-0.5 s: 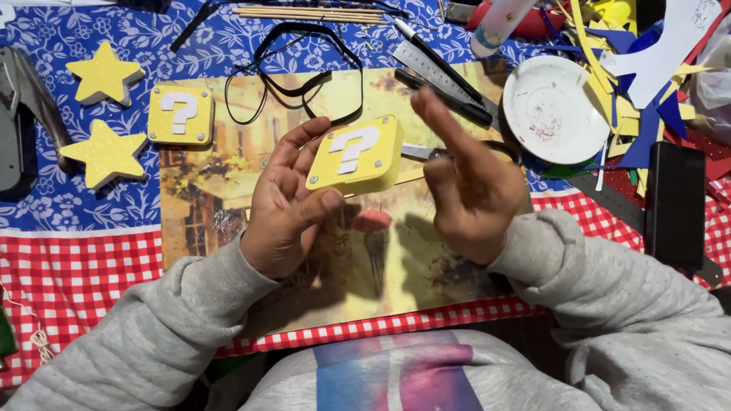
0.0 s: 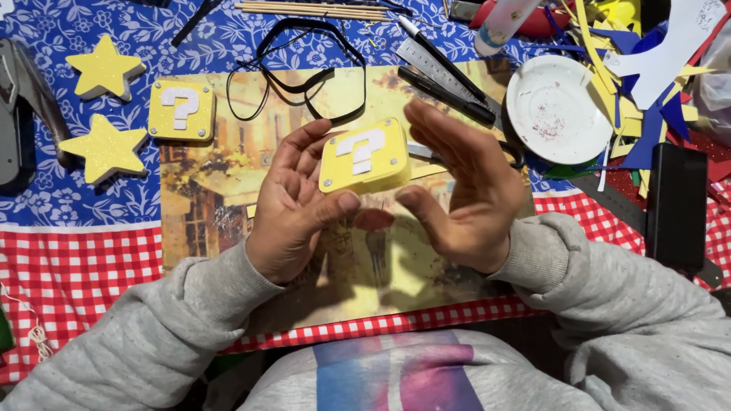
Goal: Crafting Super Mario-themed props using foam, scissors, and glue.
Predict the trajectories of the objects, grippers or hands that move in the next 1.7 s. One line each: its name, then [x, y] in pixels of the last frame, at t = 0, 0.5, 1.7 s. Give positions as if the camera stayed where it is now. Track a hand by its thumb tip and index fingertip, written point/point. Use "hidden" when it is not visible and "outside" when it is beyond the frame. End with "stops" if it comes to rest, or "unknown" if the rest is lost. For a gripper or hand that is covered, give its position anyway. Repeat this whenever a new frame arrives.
left hand: [348, 198]/[329, 124] [358, 197]/[324, 124] [362, 216]/[311, 115]
right hand: [402, 192]/[421, 122] [388, 180]/[412, 112] [395, 210]/[408, 92]

